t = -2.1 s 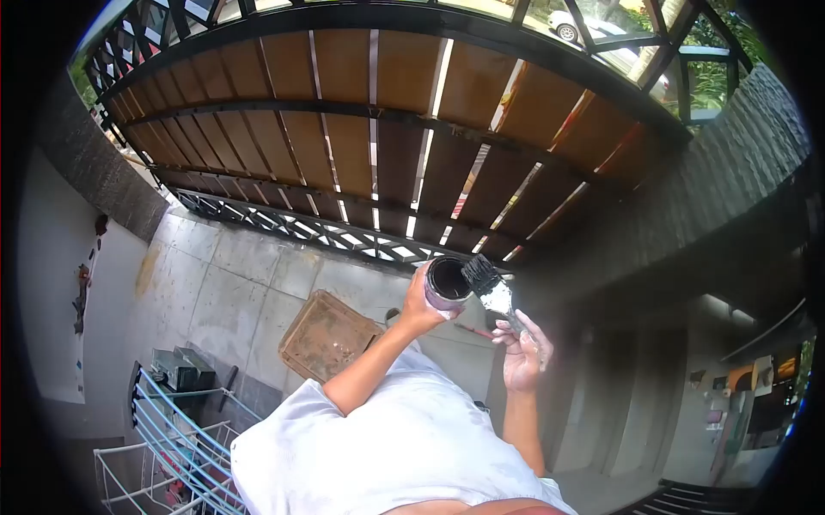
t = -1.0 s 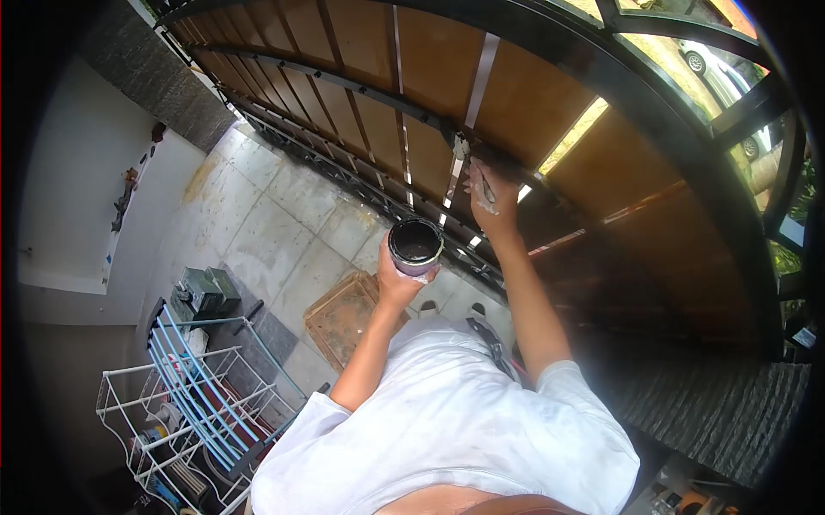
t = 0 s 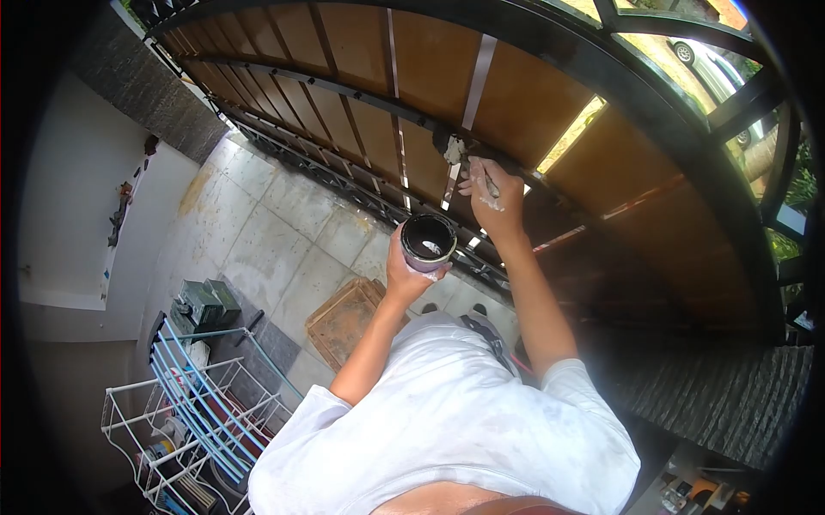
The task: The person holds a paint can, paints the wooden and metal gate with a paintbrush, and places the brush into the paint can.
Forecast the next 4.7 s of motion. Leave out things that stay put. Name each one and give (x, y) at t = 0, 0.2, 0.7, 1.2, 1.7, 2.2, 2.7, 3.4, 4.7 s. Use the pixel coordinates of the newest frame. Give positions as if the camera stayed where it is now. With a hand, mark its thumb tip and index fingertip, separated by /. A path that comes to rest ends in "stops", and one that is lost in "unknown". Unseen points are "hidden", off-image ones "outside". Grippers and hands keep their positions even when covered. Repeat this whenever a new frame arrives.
small can of black paint: (427, 243) (430, 242) (425, 243) (423, 240) (424, 240) (432, 240) (438, 244) (444, 245) (453, 248)
paint-stained paintbrush: (462, 156) (458, 148) (437, 133) (437, 129) (471, 152) (495, 184) (476, 170) (471, 177) (501, 189)
left hand: (448, 267)/(412, 223) (450, 267)/(415, 223) (445, 265)/(407, 224) (444, 264)/(406, 220) (445, 264)/(408, 220) (451, 265)/(417, 219) (457, 270)/(426, 224) (462, 270)/(432, 225) (469, 274)/(440, 226)
right hand: (470, 163)/(465, 162) (467, 151)/(462, 151) (446, 130)/(438, 134) (447, 124)/(439, 132) (488, 149)/(479, 152) (500, 192)/(501, 187) (482, 191)/(484, 175) (469, 208)/(470, 186) (501, 199)/(502, 187)

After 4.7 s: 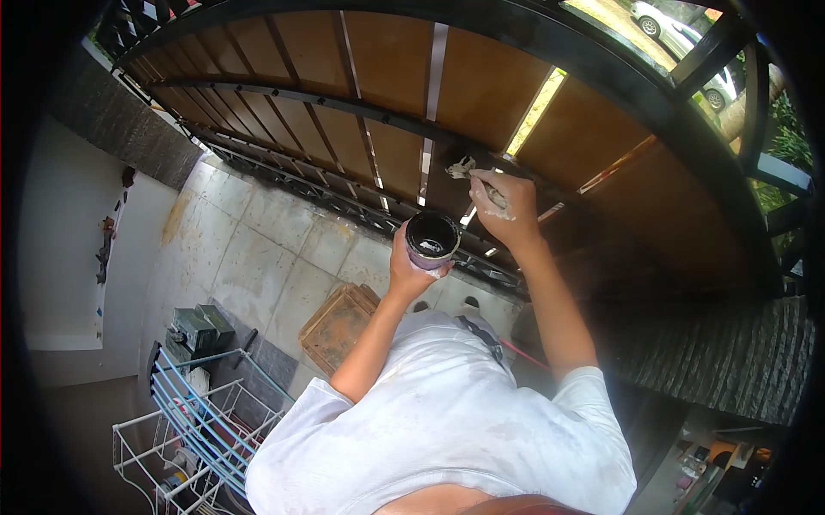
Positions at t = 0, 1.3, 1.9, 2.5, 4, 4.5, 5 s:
small can of black paint: (431, 241) (428, 239) (426, 241) (426, 236) (437, 228) stops
paint-stained paintbrush: (469, 174) (493, 198) (468, 182) (452, 177) (520, 194) (527, 186) (524, 182)
left hand: (450, 265)/(416, 221) (450, 261)/(416, 221) (447, 264)/(411, 222) (449, 258)/(411, 215) (456, 254)/(423, 209) (460, 256)/(430, 210) (461, 254)/(431, 207)
right hand: (471, 184)/(470, 172) (496, 223)/(497, 202) (466, 203)/(470, 185) (451, 200)/(453, 183) (519, 202)/(528, 206) (529, 194)/(536, 196) (527, 188)/(534, 193)

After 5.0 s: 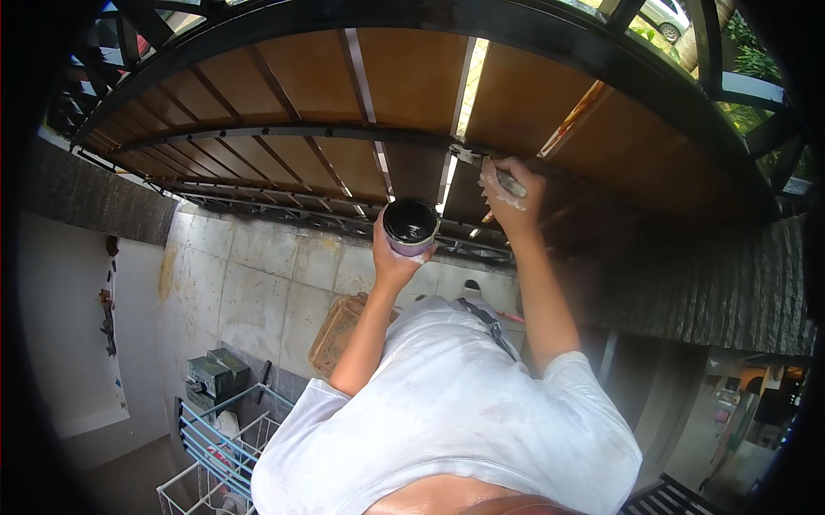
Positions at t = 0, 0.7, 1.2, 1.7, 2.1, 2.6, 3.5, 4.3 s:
small can of black paint: (409, 227) (411, 228) (412, 229) (409, 229) hidden hidden (428, 232) (422, 234)
paint-stained paintbrush: (476, 161) (470, 179) (478, 185) (489, 188) (489, 186) (499, 202) (516, 207) (531, 188)
right hand: (480, 167)/(489, 169) (475, 198)/(479, 191) (478, 200)/(490, 211) (487, 206)/(498, 216) (488, 203)/(499, 213) (493, 218)/(501, 226) (513, 228)/(522, 235) (529, 208)/(534, 188)

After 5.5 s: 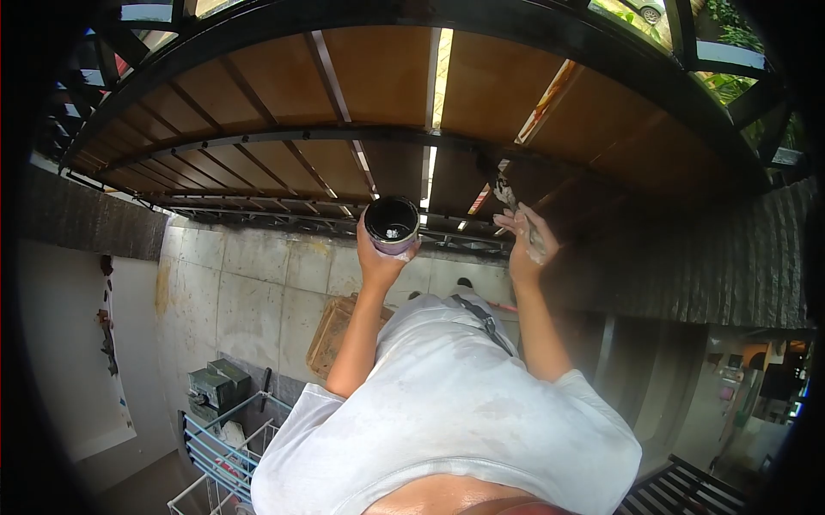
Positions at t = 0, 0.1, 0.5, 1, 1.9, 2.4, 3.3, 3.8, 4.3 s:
paint-stained paintbrush: (507, 197) (490, 201) (454, 180) (463, 186) (520, 191) (527, 200) (501, 190) (527, 200) (553, 200)
left hand: (419, 244)/(377, 208) (420, 245)/(378, 209) (423, 245)/(381, 207) (418, 242)/(372, 206) (420, 247)/(376, 211) (428, 249)/(383, 210) (437, 245)/(396, 203) (431, 246)/(389, 205) (438, 245)/(395, 201)
right hand: (516, 213)/(516, 201) (490, 221)/(495, 209) (440, 196)/(447, 193) (449, 199)/(454, 196) (518, 204)/(522, 190) (522, 212)/(530, 197) (500, 209)/(505, 191) (525, 215)/(532, 203) (548, 216)/(556, 205)

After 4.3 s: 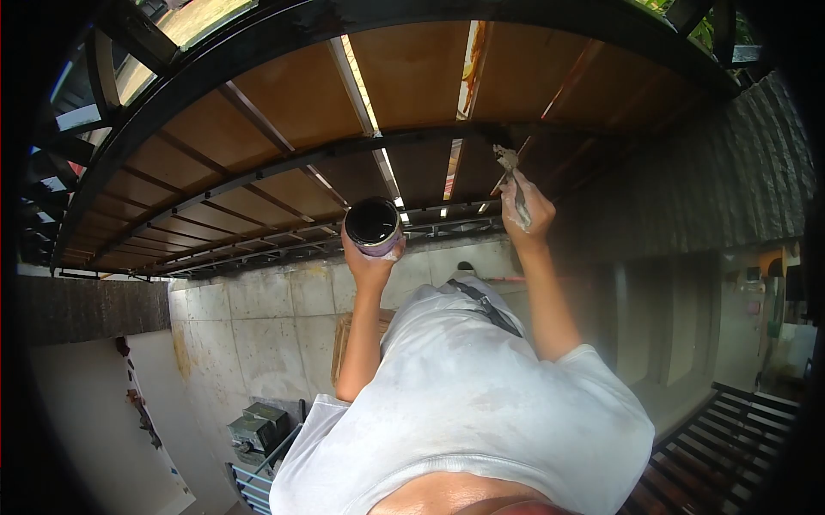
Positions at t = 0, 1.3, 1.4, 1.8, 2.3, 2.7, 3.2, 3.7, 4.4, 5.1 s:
small can of black paint: (373, 227) (393, 227) (392, 229) (389, 235) (393, 235) (401, 223) (396, 228) (387, 227) (389, 226) (399, 225)
paint-stained paintbrush: (509, 166) (420, 245) (417, 241) (399, 239) (415, 229) (472, 201) (485, 170) (505, 172) (483, 165) (478, 173)
left hand: (409, 243)/(358, 212) (419, 247)/(355, 205) (420, 249)/(354, 209) (423, 252)/(350, 218) (429, 249)/(351, 216) (433, 241)/(358, 203) (427, 246)/(357, 208) (417, 242)/(354, 206) (418, 243)/(357, 205) (428, 244)/(363, 201)
right hand: (509, 184)/(514, 170) (434, 262)/(431, 247) (424, 256)/(421, 243) (404, 251)/(404, 238) (423, 237)/(421, 224) (505, 196)/(488, 199) (507, 183)/(496, 173) (523, 183)/(515, 172) (500, 174)/(492, 165) (488, 187)/(484, 173)

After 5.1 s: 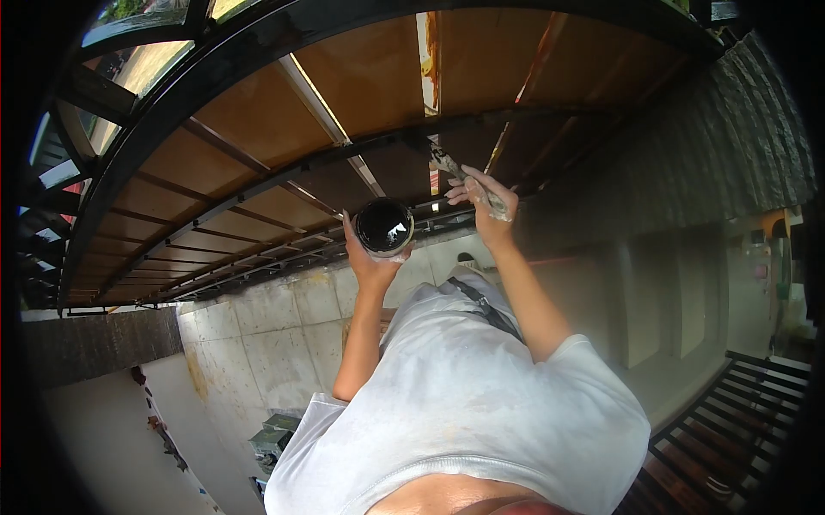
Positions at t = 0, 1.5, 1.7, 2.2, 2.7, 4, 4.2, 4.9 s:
small can of black paint: (383, 229) (387, 226) (386, 224) (387, 220) (385, 219) (381, 227) (387, 228) (407, 218)
paint-stained paintbrush: (454, 169) (535, 155) (515, 157) (504, 160) (495, 159) (519, 160) (478, 176) (508, 158)
left hand: (415, 245)/(344, 211) (419, 245)/(349, 210) (419, 244)/(349, 207) (419, 240)/(351, 203) (415, 238)/(348, 201) (415, 245)/(346, 212) (421, 246)/(350, 212) (443, 233)/(368, 205)
right hand: (466, 182)/(461, 167) (562, 171)/(546, 161) (527, 171)/(525, 161) (514, 171)/(511, 162) (498, 173)/(502, 164) (516, 185)/(523, 163) (489, 199)/(492, 178) (510, 188)/(516, 164)

